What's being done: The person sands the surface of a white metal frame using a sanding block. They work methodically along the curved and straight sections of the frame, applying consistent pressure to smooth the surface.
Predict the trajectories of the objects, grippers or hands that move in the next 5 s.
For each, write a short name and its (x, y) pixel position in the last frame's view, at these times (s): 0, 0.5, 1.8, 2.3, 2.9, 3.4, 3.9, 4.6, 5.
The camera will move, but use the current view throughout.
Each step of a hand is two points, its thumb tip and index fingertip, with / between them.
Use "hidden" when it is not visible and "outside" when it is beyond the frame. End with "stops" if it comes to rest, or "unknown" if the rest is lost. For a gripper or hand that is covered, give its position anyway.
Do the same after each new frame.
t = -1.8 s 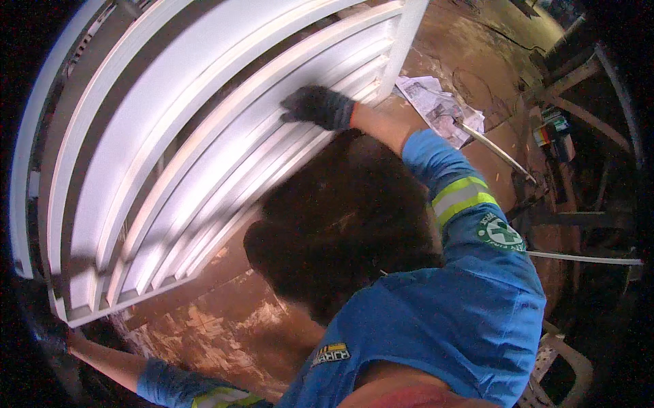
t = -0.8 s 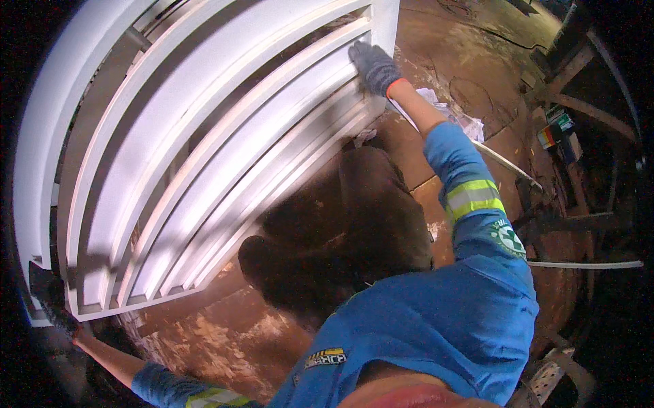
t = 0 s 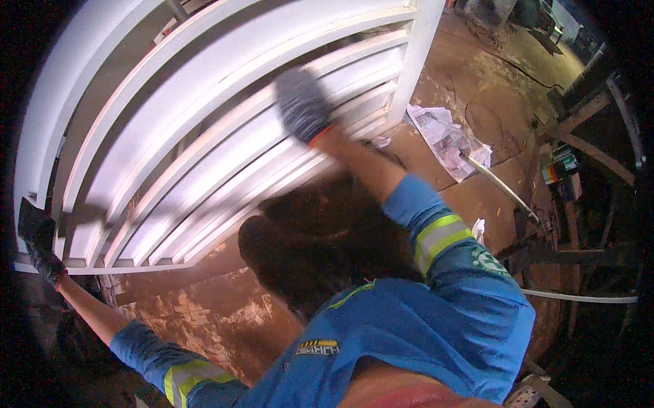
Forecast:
dark sandpaper pad: (33, 220) (37, 226) (296, 167) (290, 143) (272, 163) (221, 196) (379, 86) (340, 108) (355, 100)
left hand: (37, 233)/(35, 226) (43, 245)/(39, 235) (222, 198)/(218, 190) (140, 200)/(134, 195) (142, 200)/(140, 200) (142, 199)/(140, 198) (141, 196)/(141, 197) (135, 204)/(136, 203) (135, 212)/(134, 207)
right hand: (284, 95)/(284, 86) (292, 101)/(281, 82) (305, 180)/(291, 166) (290, 139)/(292, 129) (272, 156)/(271, 148) (228, 188)/(224, 177) (374, 88)/(376, 79) (338, 106)/(350, 102) (363, 94)/(361, 86)

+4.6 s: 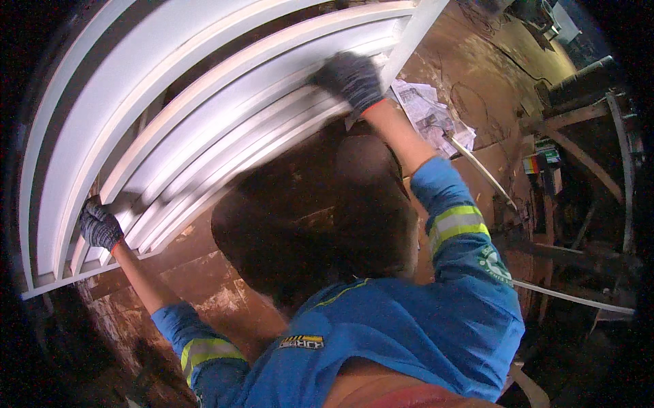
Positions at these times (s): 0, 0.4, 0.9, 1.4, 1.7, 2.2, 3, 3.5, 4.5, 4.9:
dark sandpaper pad: (325, 78) (343, 70) (360, 63) (382, 51) (379, 51) (369, 61) (371, 50) (366, 60) (350, 67) (309, 93)
right hand: (323, 76)/(337, 72) (352, 64)/(351, 56) (372, 60)/(373, 51) (385, 50)/(382, 42) (380, 51)/(379, 44) (384, 56)/(381, 48) (381, 52)/(381, 46) (374, 61)/(372, 55) (344, 67)/(358, 61) (303, 87)/(320, 80)

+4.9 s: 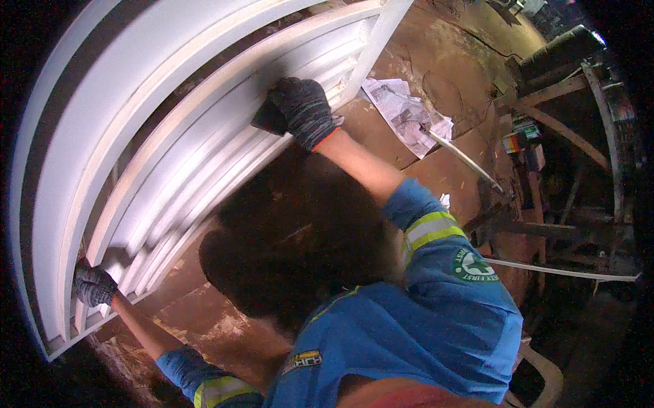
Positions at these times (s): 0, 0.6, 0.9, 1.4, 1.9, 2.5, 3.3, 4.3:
dark sandpaper pad: (271, 115) (284, 106) (321, 72) (269, 110) (186, 209) (175, 223) (162, 239) (115, 287)
left hand: (82, 269)/(78, 265) (82, 274)/(79, 267) (87, 268)/(81, 260) (85, 262)/(81, 262) (198, 218)/(169, 209) (185, 199)/(171, 192) (174, 204)/(168, 194) (117, 297)/(112, 291)
right hand: (263, 110)/(280, 99) (292, 89)/(293, 85) (329, 68)/(328, 64) (263, 112)/(268, 106) (187, 204)/(176, 195) (188, 210)/(157, 185) (113, 242)/(112, 211) (110, 251)/(100, 212)

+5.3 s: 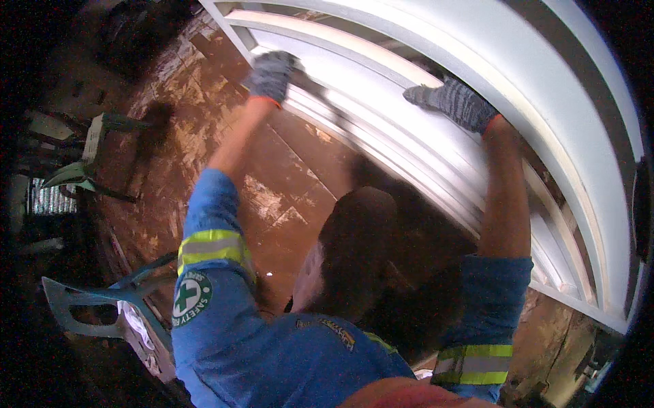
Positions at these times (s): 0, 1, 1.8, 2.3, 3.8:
dark sandpaper pad: (295, 69) (328, 112) (256, 204) (294, 233) (412, 88)
left hand: (280, 69)/(284, 61) (363, 105)/(362, 95) (259, 209)/(261, 196) (285, 243)/(283, 232) (459, 131)/(467, 108)
right hand: (403, 93)/(430, 72) (401, 97)/(432, 71) (519, 235)/(529, 235) (344, 102)/(365, 83) unknown

